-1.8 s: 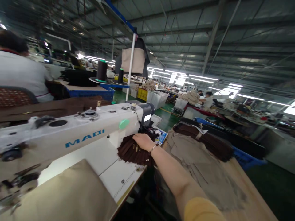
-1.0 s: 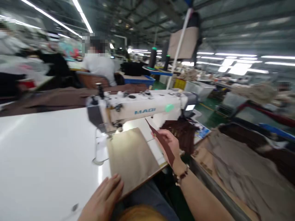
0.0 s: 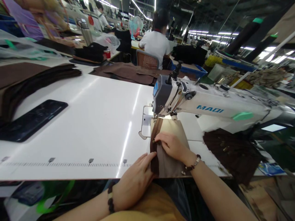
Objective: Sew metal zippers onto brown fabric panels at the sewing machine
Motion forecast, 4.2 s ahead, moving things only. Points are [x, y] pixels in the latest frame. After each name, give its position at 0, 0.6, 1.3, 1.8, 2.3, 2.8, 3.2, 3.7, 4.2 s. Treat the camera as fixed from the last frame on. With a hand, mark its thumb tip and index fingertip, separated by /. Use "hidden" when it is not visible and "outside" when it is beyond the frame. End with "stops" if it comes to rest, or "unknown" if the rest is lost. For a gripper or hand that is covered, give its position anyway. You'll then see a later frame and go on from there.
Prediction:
brown zipper with metal slider: [154, 144] [159, 155] [158, 156] [158, 156] [159, 147] stops
beige lining fabric piece: [171, 145] [176, 156] [176, 155] [176, 152] [175, 145] stops
left hand: [154, 171]/[157, 167] [157, 185]/[155, 187] [156, 170]/[157, 170] [155, 138]/[157, 135] [155, 137]/[157, 128] [154, 137]/[156, 128] [159, 170]/[161, 168] [162, 174]/[163, 173] [160, 173]/[163, 173]
right hand: [162, 140]/[155, 142] [160, 145]/[155, 136] [159, 146]/[153, 137] [159, 146]/[154, 135] [159, 139]/[154, 129] stops

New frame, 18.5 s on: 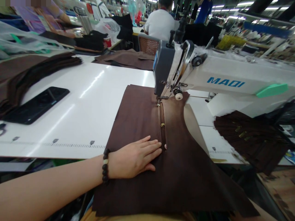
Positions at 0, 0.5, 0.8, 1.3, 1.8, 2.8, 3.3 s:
brown zipper with metal slider: [163, 125] [163, 125] [162, 125] [161, 125] [162, 125] [161, 113] [160, 109]
beige lining fabric piece: hidden hidden hidden [192, 125] [192, 123] [188, 111] [186, 106]
brown fabric panel with zipper slot: [161, 150] [161, 149] [161, 148] [157, 145] [157, 144] [157, 131] [155, 123]
left hand: [156, 169]/[162, 151] [155, 168]/[162, 152] [159, 172]/[164, 151] [160, 171]/[164, 151] [165, 172]/[164, 152] [161, 143]/[161, 131] [159, 131]/[160, 123]

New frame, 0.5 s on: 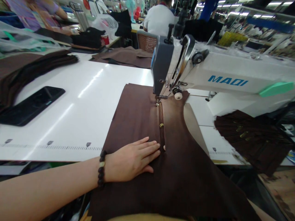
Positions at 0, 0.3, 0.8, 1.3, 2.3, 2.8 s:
brown zipper with metal slider: [162, 125] [161, 126] [160, 125] [161, 125] [160, 113] [159, 109]
beige lining fabric piece: hidden hidden [192, 126] [192, 123] [188, 110] [186, 105]
brown fabric panel with zipper slot: [160, 150] [160, 150] [156, 146] [156, 145] [156, 132] [154, 123]
left hand: [154, 171]/[161, 153] [158, 175]/[163, 153] [158, 173]/[163, 153] [164, 175]/[164, 154] [160, 144]/[160, 132] [158, 132]/[159, 123]

